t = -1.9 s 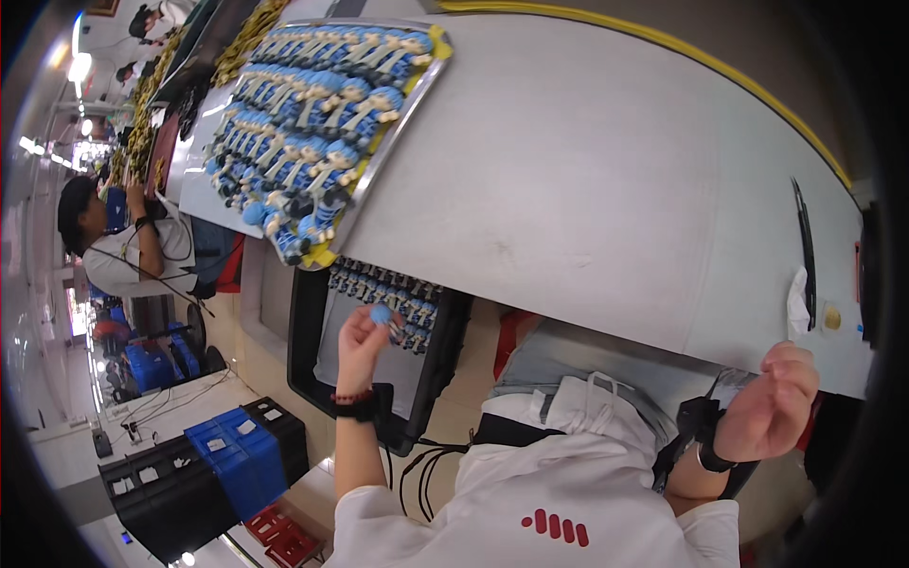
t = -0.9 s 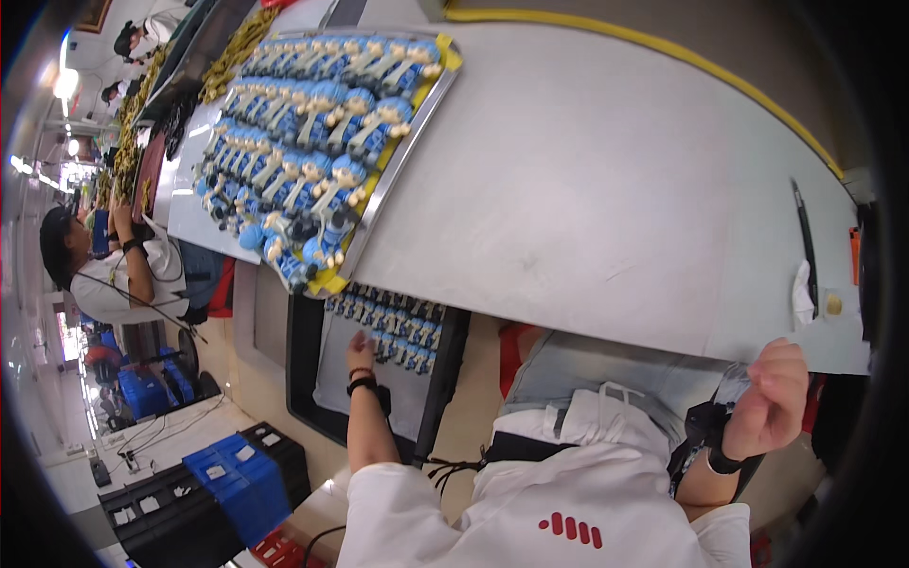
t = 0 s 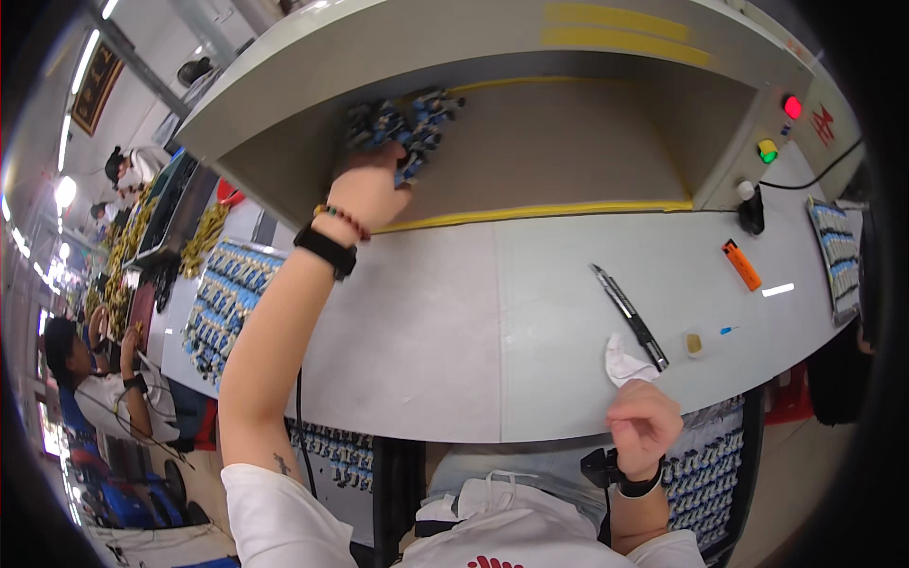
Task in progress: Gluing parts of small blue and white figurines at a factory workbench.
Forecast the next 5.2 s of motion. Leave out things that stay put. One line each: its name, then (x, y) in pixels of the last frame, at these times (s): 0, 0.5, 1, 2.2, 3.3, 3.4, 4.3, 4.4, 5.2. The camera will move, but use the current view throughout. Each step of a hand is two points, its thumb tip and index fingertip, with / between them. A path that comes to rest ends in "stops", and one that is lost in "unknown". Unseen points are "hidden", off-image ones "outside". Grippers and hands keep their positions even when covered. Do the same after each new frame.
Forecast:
blue and white figurine: hidden hidden (407, 166) (554, 428) (547, 455) (548, 457) (568, 430) (570, 430) (585, 456)
glue bottle with blue nozzle: (703, 339) (703, 339) (701, 339) (682, 420) (618, 474) (617, 475) (733, 429) (737, 412) (685, 335)
left hand: (406, 187)/(399, 159) (406, 167)/(389, 156) (405, 141)/(411, 148) (540, 455)/(572, 422) (541, 462)/(564, 429) (539, 463)/(564, 429) (547, 468)/(566, 436) (546, 466)/(568, 436) (563, 507)/(586, 449)
right hand: (618, 417)/(614, 413) (623, 428)/(621, 422) (713, 353)/(725, 332) (710, 441)/(686, 396) (597, 537)/(600, 469) (599, 540)/(598, 468) (760, 467)/(750, 408) (752, 455)/(761, 379) (710, 421)/(707, 353)

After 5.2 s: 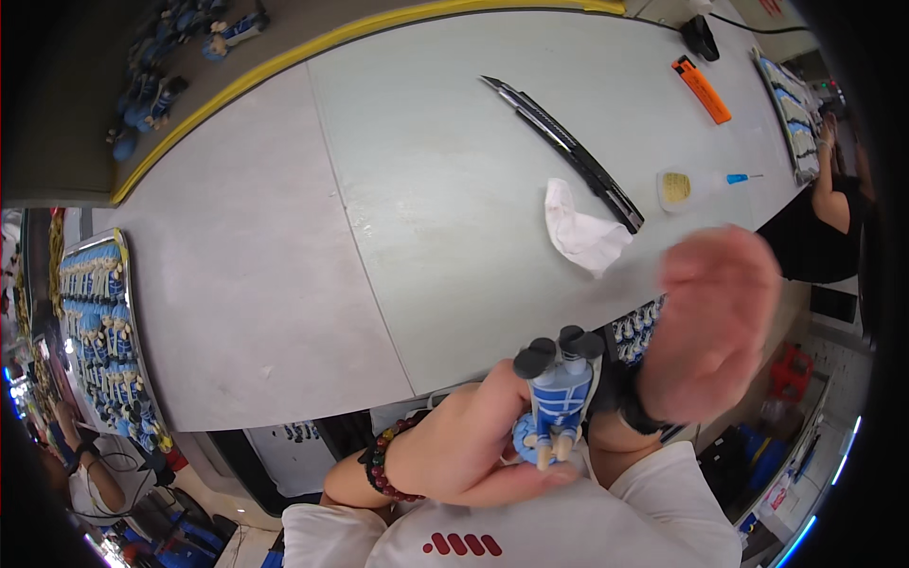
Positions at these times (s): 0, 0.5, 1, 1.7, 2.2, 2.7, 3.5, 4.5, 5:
blue and white figurine: (557, 398) (530, 383) (457, 398) (462, 414) (468, 428) (470, 416) (440, 381) (491, 383) (521, 404)
glue bottle with blue nozzle: (692, 186) (692, 186) (696, 183) (736, 434) (656, 465) (632, 467) (771, 350) (701, 178) (701, 178)
left hand: (546, 479)/(556, 390) (515, 434)/(563, 381) (506, 413)/(520, 386) (521, 420)/(524, 375) (517, 439)/(532, 384) (509, 424)/(524, 367) (485, 427)/(493, 356) (555, 453)/(544, 391) (526, 465)/(557, 423)
right hand: (764, 345)/(726, 216) (568, 412)/(586, 275) (690, 177)/(717, 145) (760, 484)/(743, 427) (639, 551)/(618, 432) (603, 545)/(596, 437) (811, 369)/(765, 326) (681, 392)/(696, 261) (557, 424)/(499, 321)

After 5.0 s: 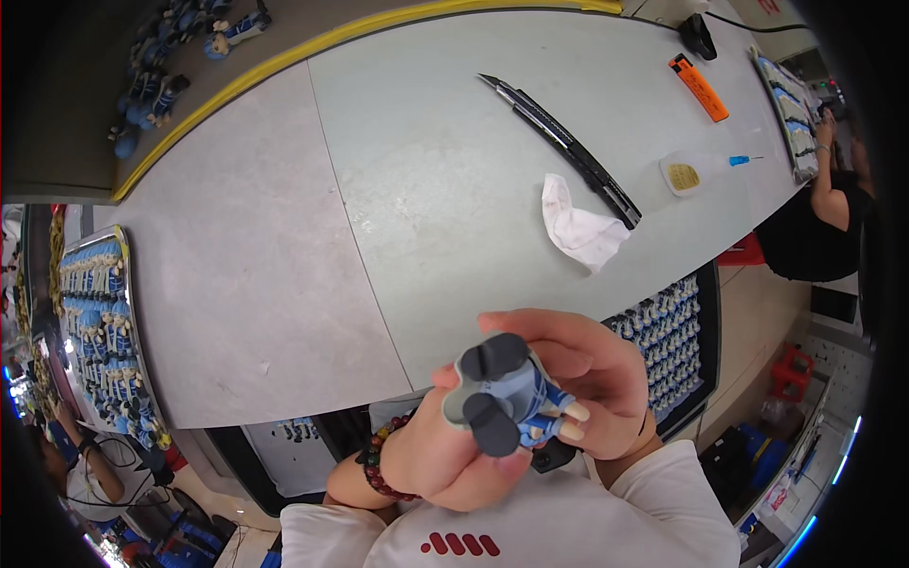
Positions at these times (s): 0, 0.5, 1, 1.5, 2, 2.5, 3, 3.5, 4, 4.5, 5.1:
blue and white figurine: (514, 398) (527, 456) (518, 453) (502, 443) (509, 437) (484, 407) (575, 394) (572, 397) (596, 411) (582, 430) (583, 421)
glue bottle with blue nozzle: (696, 172) (696, 172) (696, 172) (756, 250) (680, 462) (752, 338) (696, 171) stops
left hand: (520, 459)/(551, 417) (543, 472)/(550, 399) (534, 493)/(538, 378) (532, 479)/(537, 354) (548, 437)/(543, 344) (505, 434)/(518, 395) (560, 419)/(548, 346) (536, 404)/(547, 359) (532, 458)/(549, 354) (534, 471)/(548, 384) (542, 481)/(541, 372)
right hand: (550, 418)/(491, 315) (535, 434)/(482, 332) (737, 214)/(779, 195) (743, 245)/(746, 191) (674, 538)/(667, 455) (773, 377)/(782, 282) (705, 179)/(743, 151) (561, 421)/(623, 375) (554, 484)/(653, 358) (590, 470)/(647, 387) (594, 529)/(658, 386)

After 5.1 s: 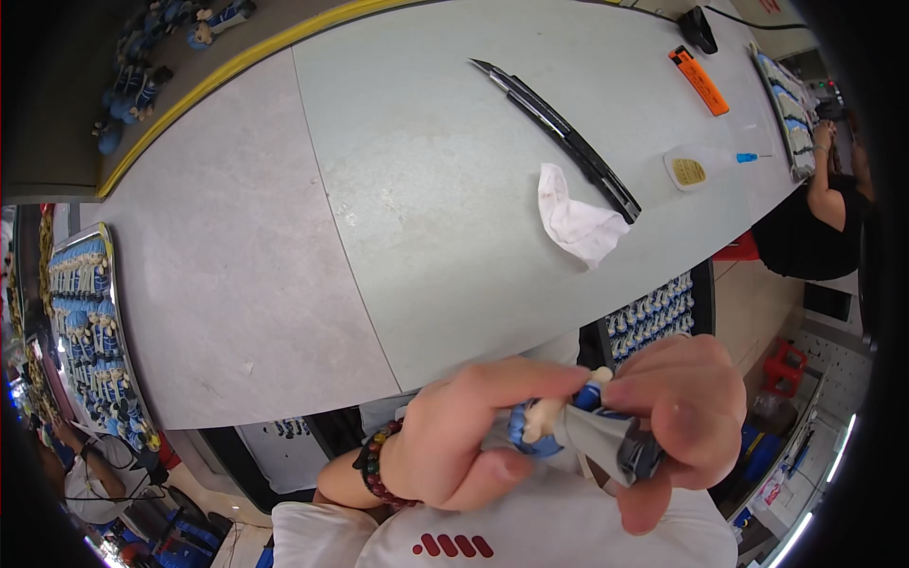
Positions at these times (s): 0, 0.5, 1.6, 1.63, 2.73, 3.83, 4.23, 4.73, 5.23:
blue and white figurine: (585, 429) (590, 454) (539, 424) (537, 425) (525, 384) (553, 399) (536, 413) (484, 357) (533, 391)
glue bottle with blue nozzle: (700, 166) (700, 166) (700, 166) (700, 166) (628, 461) (770, 257) (697, 175) stops
white tissue: (577, 220) (577, 220) (577, 220) (577, 220) (577, 220) (577, 220) (577, 220) (612, 222) (520, 480)
left hand: (541, 494)/(539, 375) (575, 459)/(551, 396) (481, 457)/(533, 385) (477, 454)/(530, 382) (484, 425)/(523, 330) (501, 453)/(530, 372) (501, 456)/(509, 406) (497, 440)/(495, 347) (541, 449)/(509, 360)
right hand: (594, 538)/(669, 395) (610, 558)/(663, 483) (739, 191)/(769, 163) (716, 178)/(751, 149) (681, 504)/(640, 410) (798, 284)/(780, 209) (707, 180)/(754, 158) (606, 257)/(621, 226) (529, 426)/(548, 439)

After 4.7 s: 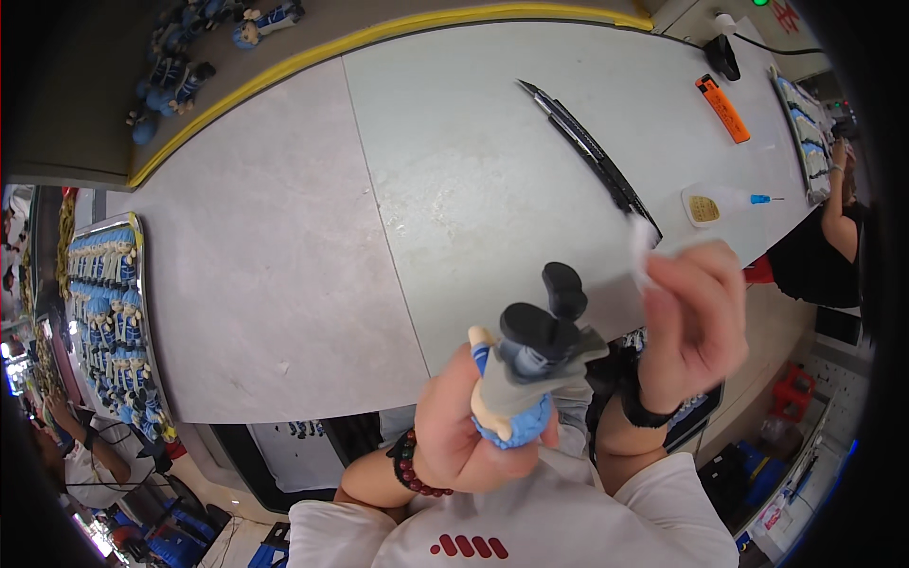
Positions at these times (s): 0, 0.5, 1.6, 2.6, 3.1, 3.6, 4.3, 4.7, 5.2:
blue and white figurine: (523, 366) (563, 399) (592, 417) (598, 436) (601, 448) (597, 464) (614, 447) (331, 483) (284, 426)
white tissue: (642, 248) (555, 474) (637, 259) (624, 251) stops
left hand: (535, 440)/(529, 358) (568, 453)/(542, 370) (524, 426)/(572, 415) (573, 481)/(584, 373) (523, 451)/(563, 405) (531, 440)/(566, 418) (531, 464)/(588, 395) (337, 492)/(347, 466) (283, 423)/(275, 424)
right hand: (632, 278)/(647, 251) (559, 430)/(579, 440) (653, 256)/(669, 246) (631, 474)/(649, 463) (603, 476)/(649, 486) (590, 492)/(638, 509) (597, 495)/(657, 524) (451, 482)/(436, 497) (462, 465)/(446, 467)

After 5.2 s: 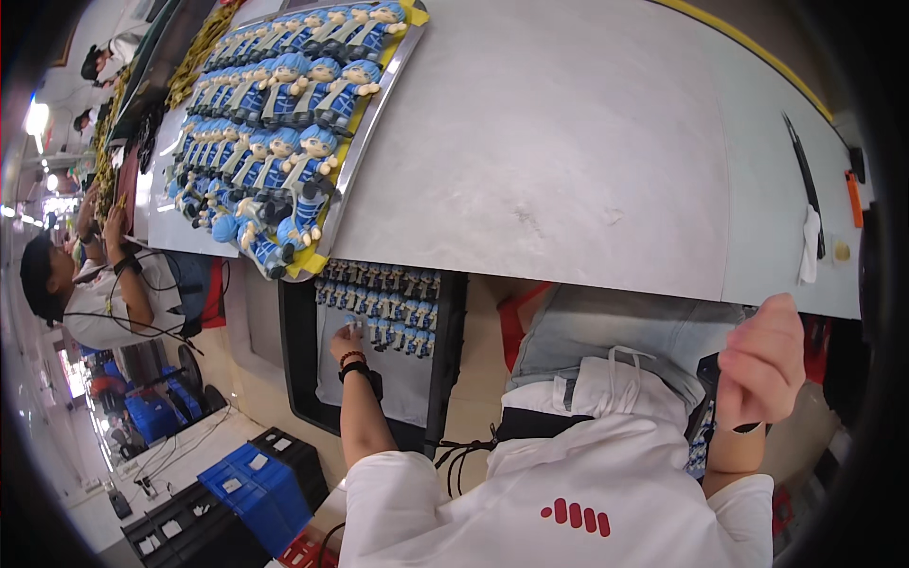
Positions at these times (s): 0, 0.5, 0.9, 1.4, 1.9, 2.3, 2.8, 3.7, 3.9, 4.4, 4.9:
bunch of blue and white figurines: hidden hidden hidden (721, 369) (721, 369) (720, 365) (722, 366) (803, 385) (819, 400) (854, 284) outside
left hand: (358, 329)/(347, 327) (360, 328)/(350, 324) (426, 298)/(422, 287) (581, 309)/(586, 299) (611, 321)/(614, 316) (614, 327)/(618, 326) (610, 330)/(615, 329) (737, 383)/(745, 355) (823, 353)/(814, 349) (835, 290)/(833, 243) outside
right hand: (729, 365)/(731, 357) (785, 369)/(792, 355) (790, 397)/(793, 398) (698, 376)/(730, 356) (702, 374)/(725, 361) (702, 369)/(722, 359) (707, 368)/(723, 362) (781, 407)/(797, 397) (783, 443)/(798, 433) (815, 384)/(840, 331) outside

